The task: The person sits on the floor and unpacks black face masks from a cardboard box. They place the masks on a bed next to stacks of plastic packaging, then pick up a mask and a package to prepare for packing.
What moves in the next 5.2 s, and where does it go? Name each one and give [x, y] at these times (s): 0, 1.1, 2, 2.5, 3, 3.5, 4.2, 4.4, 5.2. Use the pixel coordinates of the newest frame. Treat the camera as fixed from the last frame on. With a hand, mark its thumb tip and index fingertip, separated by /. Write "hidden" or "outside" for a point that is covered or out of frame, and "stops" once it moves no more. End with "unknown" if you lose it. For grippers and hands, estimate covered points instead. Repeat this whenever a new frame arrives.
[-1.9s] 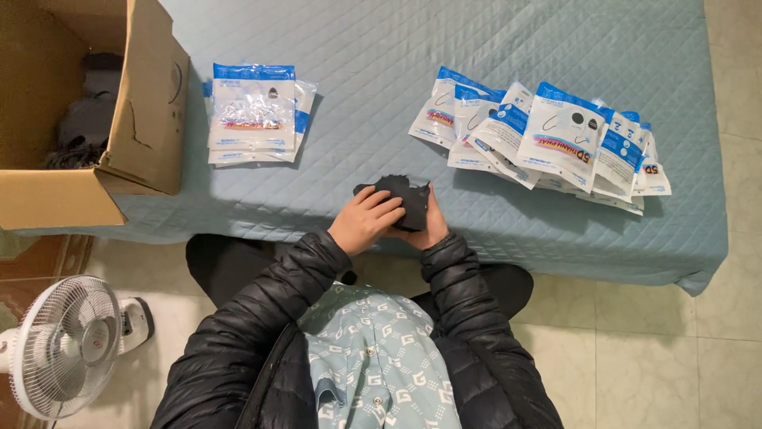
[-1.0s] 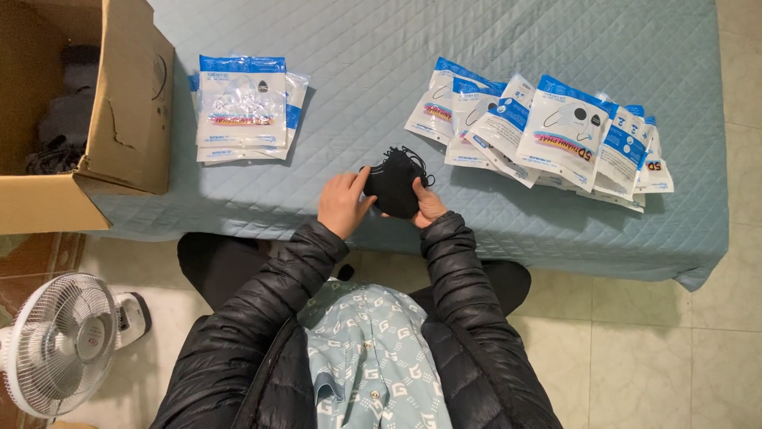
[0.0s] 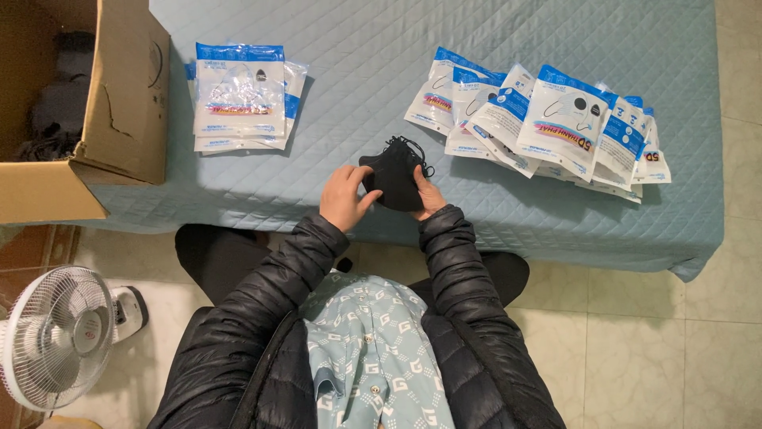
stack of black face masks: [394, 179] [410, 170] [401, 174] [410, 168] [406, 171] [401, 172] [410, 169] [408, 169] [400, 173]
black face mask: hidden hidden hidden [349, 145] [344, 166] [349, 169] [349, 169] hidden hidden
black face mask: hidden hidden hidden hidden hidden hidden [349, 142] [341, 166] [330, 161]
left hand: [379, 191]/[370, 173] [319, 168]/[315, 152] [374, 185]/[368, 178] [318, 160]/[315, 146] [317, 176]/[312, 161] [374, 182]/[365, 166] [322, 154]/[319, 139] [310, 175]/[310, 161] [372, 178]/[365, 152]
right hand: [412, 165]/[397, 162] [422, 175]/[414, 168] [405, 180]/[404, 164] [419, 174]/[414, 168] [417, 177]/[411, 169] [407, 180]/[405, 164] [418, 175]/[414, 165] [421, 175]/[415, 167] [407, 182]/[407, 167]

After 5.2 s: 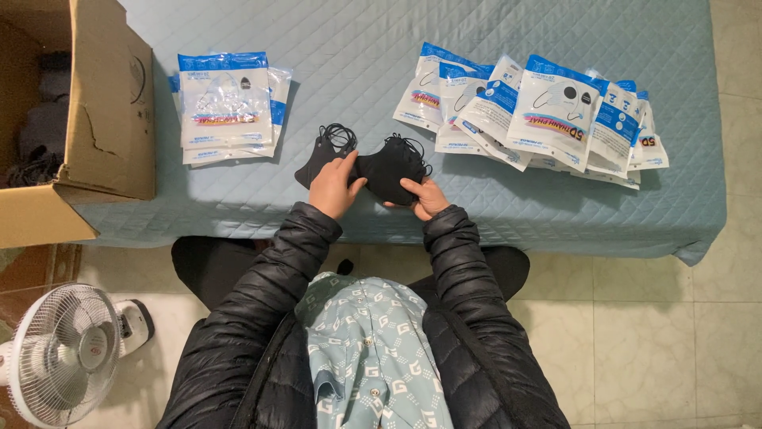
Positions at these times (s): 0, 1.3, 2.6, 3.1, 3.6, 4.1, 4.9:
black face mask: hidden [334, 170] [342, 185] hidden hidden hidden hidden
black face mask: hidden hidden [367, 162] [333, 170] [320, 164] [320, 164] hidden
black face mask: hidden hidden hidden hidden hidden [395, 159] [337, 169]
left hand: [363, 179]/[355, 152] [306, 176]/[305, 166] [337, 162]/[338, 150] [305, 177]/[303, 165] [363, 179]/[357, 151] [364, 178]/[362, 174] [304, 179]/[303, 166]
right hand: [399, 180]/[398, 165] [410, 176]/[407, 165] [407, 176]/[402, 164] [411, 170]/[404, 165] [401, 179]/[399, 169] [404, 176]/[401, 164] [413, 172]/[403, 166]

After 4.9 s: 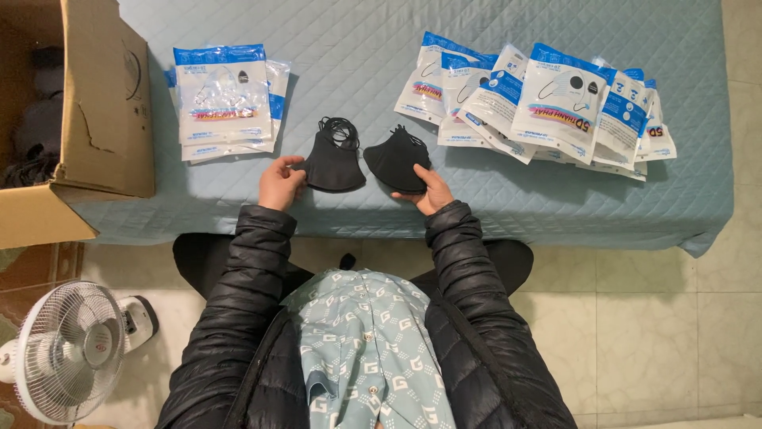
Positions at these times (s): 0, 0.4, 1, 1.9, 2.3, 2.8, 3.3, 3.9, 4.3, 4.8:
black face mask: hidden hidden hidden hidden [390, 164] [340, 149] [326, 159] [326, 159] [326, 159] hidden
black face mask: hidden hidden hidden hidden hidden hidden hidden hidden [399, 163] [338, 163]
left hand: [303, 174]/[301, 160] [341, 165]/[337, 147] [367, 175]/[360, 154] [371, 180]/[361, 158] [370, 182]/[363, 176] [310, 155]/[309, 142] [311, 166]/[299, 148] [363, 173]/[353, 149] [356, 169]/[355, 161] [308, 175]/[307, 159]

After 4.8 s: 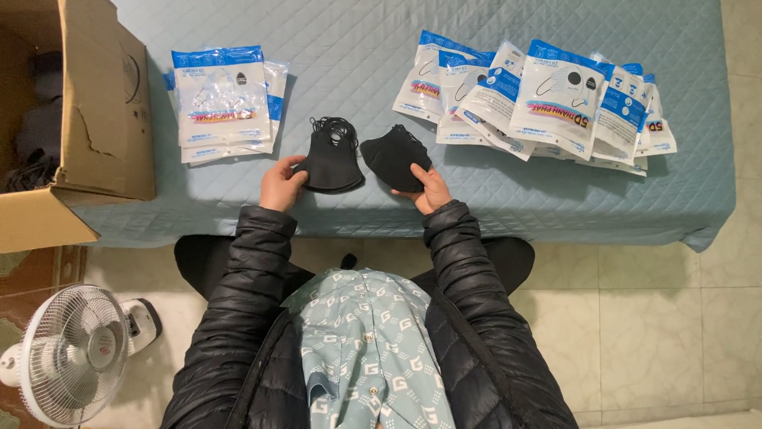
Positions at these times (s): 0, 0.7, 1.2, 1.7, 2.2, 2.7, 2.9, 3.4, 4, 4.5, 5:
black face mask: hidden hidden [378, 161] [330, 152] [320, 158] [320, 158] [320, 158] [320, 158] [320, 158] hidden hidden
black face mask: hidden hidden hidden hidden hidden hidden hidden hidden [383, 163] [369, 160] [330, 163]
left hand: [306, 175]/[304, 159] [350, 171]/[343, 148] [357, 172]/[354, 166] [303, 163]/[301, 148] [313, 161]/[304, 146] [357, 174]/[353, 151] [363, 180]/[355, 150] [362, 177]/[355, 150] [358, 170]/[353, 161] [339, 159]/[341, 150] [300, 168]/[299, 161]
right hand: [411, 165]/[408, 158] [397, 170]/[397, 158] [396, 169]/[394, 159] [411, 163]/[406, 158] [401, 169]/[398, 158] [398, 169]/[398, 157] [396, 170]/[396, 158] [397, 171]/[398, 157] [397, 170]/[398, 157] [399, 170]/[401, 159] [409, 166]/[410, 154]

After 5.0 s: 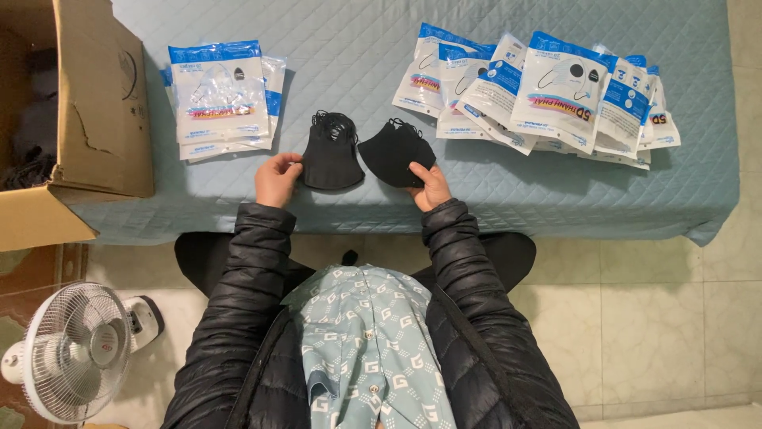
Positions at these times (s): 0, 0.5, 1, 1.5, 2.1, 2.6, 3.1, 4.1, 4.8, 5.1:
stack of black face masks: [396, 155] [394, 163] [399, 159] [392, 164] [391, 167] [394, 170] [399, 159] [390, 167] [394, 160] [387, 170]
black face mask: hidden [377, 168] [337, 155] [341, 166] [341, 166] [341, 166] [341, 166] hidden hidden hidden
black face mask: hidden hidden hidden hidden hidden [384, 160] [333, 145] [318, 158] hidden hidden
black face mask: hidden hidden hidden hidden hidden hidden hidden hidden [295, 195] [279, 219]
left hand: [299, 166]/[299, 159] [353, 169]/[351, 160] [300, 162]/[299, 150] [338, 164]/[335, 144] [360, 173]/[358, 153] [367, 181]/[360, 173] [307, 152]/[300, 132] [359, 173]/[357, 159] [302, 170]/[296, 156] [322, 166]/[315, 149]
right hand: [409, 163]/[410, 151] [399, 169]/[401, 155] [410, 164]/[406, 157] [401, 168]/[398, 157] [397, 168]/[397, 155] [397, 166]/[397, 153] [412, 158]/[405, 155] [393, 168]/[392, 156] [411, 157]/[402, 151] [397, 168]/[390, 166]

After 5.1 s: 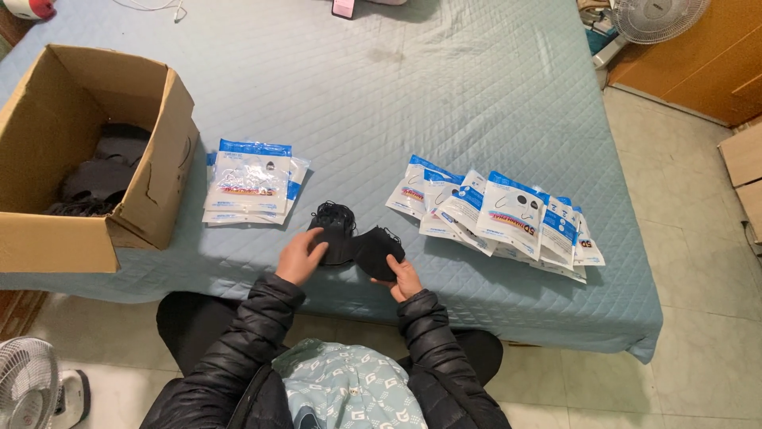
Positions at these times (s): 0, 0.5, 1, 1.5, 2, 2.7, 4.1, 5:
stack of black face masks: [379, 254] [367, 268] [366, 261] [385, 249] [396, 246] [385, 260] [368, 267] [380, 262]
black face mask: hidden hidden [360, 254] [333, 223] [330, 241] [333, 257] hidden hidden
left hand: [325, 243]/[321, 229] [340, 264]/[338, 247] [336, 255]/[337, 249] [310, 233]/[307, 227] [304, 247]/[304, 236] [325, 232]/[324, 222] [345, 253]/[344, 254] [311, 227]/[311, 216]
right hand: [387, 254]/[381, 252] [369, 268]/[367, 261] [379, 260]/[372, 257] [394, 250]/[391, 246] [412, 251]/[414, 248] [402, 254]/[388, 253] [383, 263]/[373, 261] [396, 265]/[390, 259]

